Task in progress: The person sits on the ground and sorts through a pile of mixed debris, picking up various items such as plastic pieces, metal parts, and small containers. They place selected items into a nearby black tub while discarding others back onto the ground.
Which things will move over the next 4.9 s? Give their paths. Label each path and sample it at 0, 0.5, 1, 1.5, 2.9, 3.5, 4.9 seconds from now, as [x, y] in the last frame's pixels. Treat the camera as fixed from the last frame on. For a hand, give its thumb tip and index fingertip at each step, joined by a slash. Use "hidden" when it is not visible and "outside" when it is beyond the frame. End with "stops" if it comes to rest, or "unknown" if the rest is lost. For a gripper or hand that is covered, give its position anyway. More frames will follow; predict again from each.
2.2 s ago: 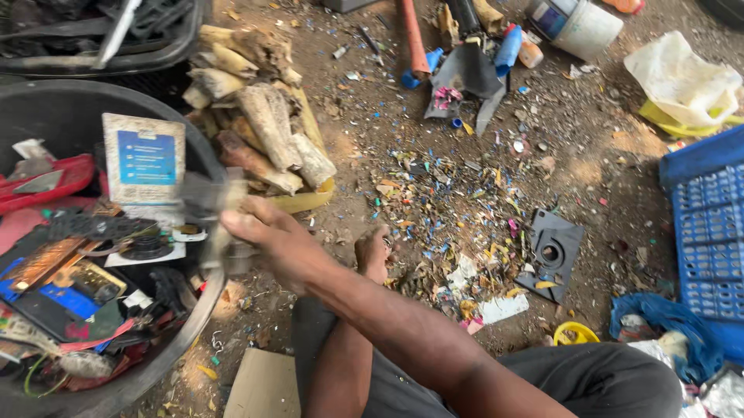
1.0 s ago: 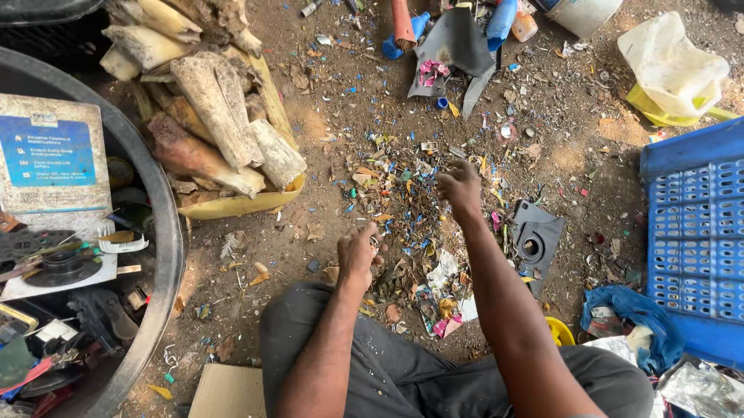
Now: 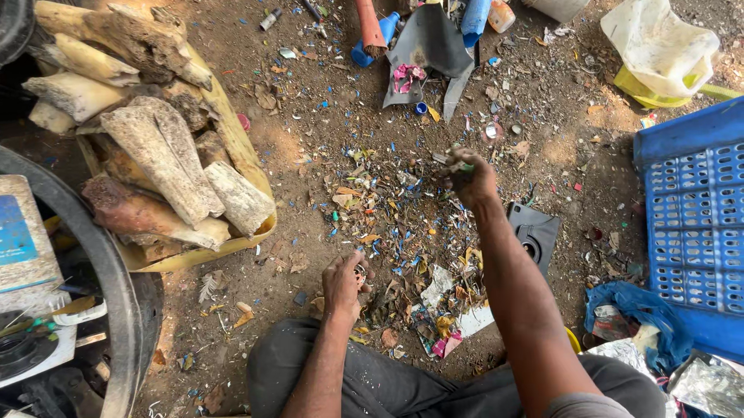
handful of green and yellowish plastic scraps: [457, 168] [455, 201] [153, 286] hidden hidden hidden hidden
left hand: [357, 251]/[362, 258] [363, 249]/[367, 254] [335, 233]/[343, 239] [349, 252]/[354, 254] [360, 250]/[361, 258] stops
right hand: [457, 148]/[450, 148] [453, 187]/[448, 186] [241, 253]/[225, 226] [377, 231]/[386, 202] [391, 258]/[399, 248] [398, 201]/[397, 199] [407, 259]/[406, 245]

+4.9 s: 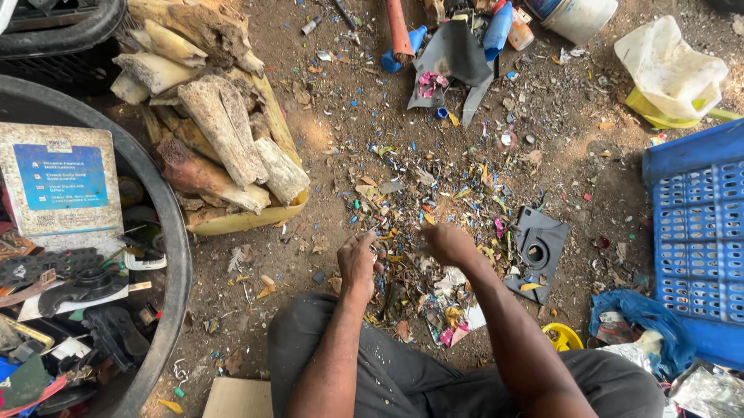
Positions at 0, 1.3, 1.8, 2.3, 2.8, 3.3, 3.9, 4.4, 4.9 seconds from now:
handful of small green and dark fragments: hidden hidden hidden hidden hidden [471, 253] [173, 251] hidden hidden
left hand: [371, 235]/[373, 238] [369, 234]/[373, 239] [364, 234]/[367, 238] [355, 234]/[358, 238] [360, 237]/[364, 241] [359, 231]/[369, 239] [337, 216]/[360, 219] [380, 229]/[391, 244] [387, 240]/[398, 248]
right hand: [415, 247]/[414, 236] [399, 210]/[397, 212] [390, 217]/[387, 216] [353, 203]/[356, 206] [435, 173]/[433, 174] [475, 236]/[469, 239] [236, 207]/[204, 215] [418, 262]/[402, 268] [505, 279]/[503, 284]

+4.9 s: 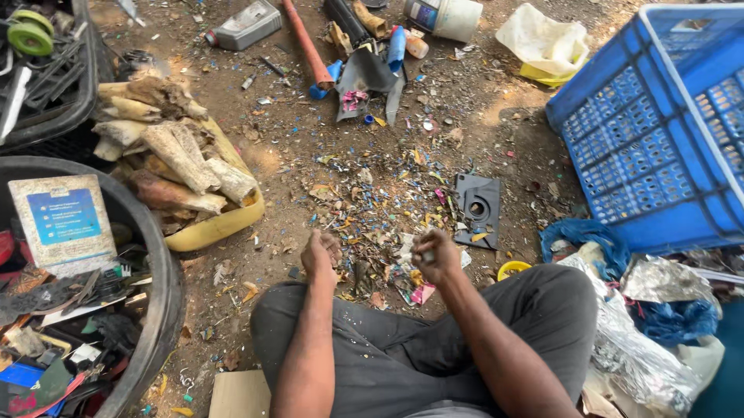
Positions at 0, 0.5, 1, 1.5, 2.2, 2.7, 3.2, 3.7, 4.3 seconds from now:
small metal scrap piece: [424, 254] [472, 225] [513, 243] hidden hidden hidden hidden hidden hidden
left hand: [316, 235]/[329, 239] [304, 239]/[313, 244] [326, 222]/[330, 234] [344, 253]/[358, 262] [166, 290]/[203, 307] outside [134, 385]/[164, 355] [289, 240]/[291, 240] [304, 236]/[303, 238]
right hand: [427, 233]/[427, 238] [505, 208]/[477, 209] [524, 227]/[519, 227] [435, 262]/[433, 246] [372, 244]/[371, 234] [365, 250]/[366, 239] [365, 259]/[368, 247] [386, 289]/[373, 268] [435, 296]/[412, 276]

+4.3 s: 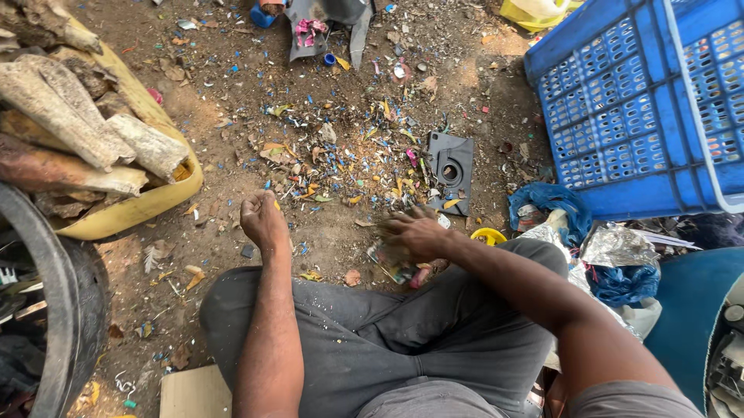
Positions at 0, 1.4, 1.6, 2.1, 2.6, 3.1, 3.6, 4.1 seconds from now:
white printed phone cover: hidden [369, 195] [309, 192] [386, 204] [404, 197] [383, 229] [472, 224] [462, 235]
black tablet case with round hole: [449, 172] [449, 172] [449, 172] [449, 172] [449, 172] [449, 172] [449, 172] [485, 168]
left hand: [266, 193]/[265, 194] [354, 219]/[348, 197] [300, 199]/[296, 188] [250, 188]/[234, 186] [271, 189]/[262, 186] [290, 184]/[283, 183] [288, 182]/[283, 180] [283, 194]/[277, 192]
right hand: [405, 264]/[383, 242] [396, 195]/[396, 179] [329, 203]/[330, 187] [392, 216]/[397, 213] [409, 207]/[415, 204] [395, 244]/[401, 232] [502, 223]/[504, 212] [492, 189]/[503, 178]

